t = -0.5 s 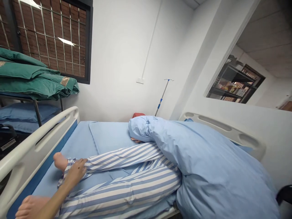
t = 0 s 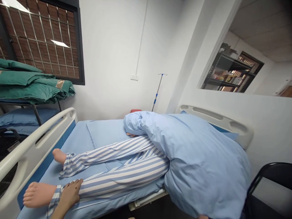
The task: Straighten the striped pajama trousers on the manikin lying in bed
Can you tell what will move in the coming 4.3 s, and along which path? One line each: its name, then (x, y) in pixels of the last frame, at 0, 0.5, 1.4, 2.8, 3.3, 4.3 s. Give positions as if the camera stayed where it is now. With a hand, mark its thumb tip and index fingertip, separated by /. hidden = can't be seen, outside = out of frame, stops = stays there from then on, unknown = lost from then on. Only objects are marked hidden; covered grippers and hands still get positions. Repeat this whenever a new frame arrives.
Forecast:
manikin leg in striped pajamas: (112, 181) (115, 182) (126, 166) (130, 164) (118, 174) (129, 163)
left hand: (73, 196)/(82, 181) (73, 191)/(81, 180) (85, 187)/(89, 170) (96, 190)/(100, 173) (73, 190)/(84, 172) (96, 190)/(98, 174)

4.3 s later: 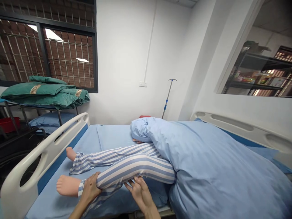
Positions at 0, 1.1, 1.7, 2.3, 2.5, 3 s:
manikin leg in striped pajamas: (128, 167) (116, 176) (117, 177) (125, 173) (123, 175) (118, 178)
left hand: (96, 189)/(100, 174) (77, 181)/(89, 167) (77, 188)/(88, 171) (91, 194)/(96, 178) (91, 192)/(96, 178) (81, 189)/(91, 175)
right hand: (135, 179)/(136, 177) (129, 183)/(127, 182) (129, 185)/(127, 184) (132, 182)/(133, 180) (131, 183)/(132, 181) (129, 185)/(128, 184)

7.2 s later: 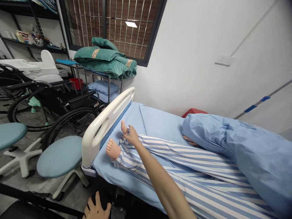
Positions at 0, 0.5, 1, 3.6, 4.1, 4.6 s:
right hand: (125, 135)/(128, 126) (126, 142)/(128, 136) (123, 145)/(127, 139) (129, 145)/(128, 140) (130, 148)/(128, 146) (130, 145)/(129, 143)

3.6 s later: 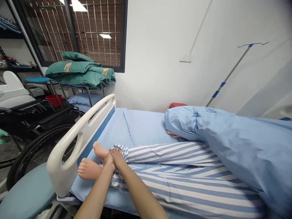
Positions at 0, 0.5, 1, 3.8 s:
right hand: (111, 156)/(110, 151) (113, 159)/(111, 157) (113, 155)/(112, 154) unknown

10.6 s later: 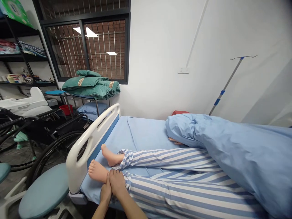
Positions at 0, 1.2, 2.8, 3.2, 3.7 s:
manikin leg in striped pajamas: (171, 196) (162, 188) stops
left hand: (109, 175)/(113, 185) (107, 144)/(107, 146) (106, 145)/(105, 146) (106, 146)/(104, 148) (108, 145)/(108, 145)
right hand: (113, 177)/(111, 174) (109, 163)/(113, 155) stops

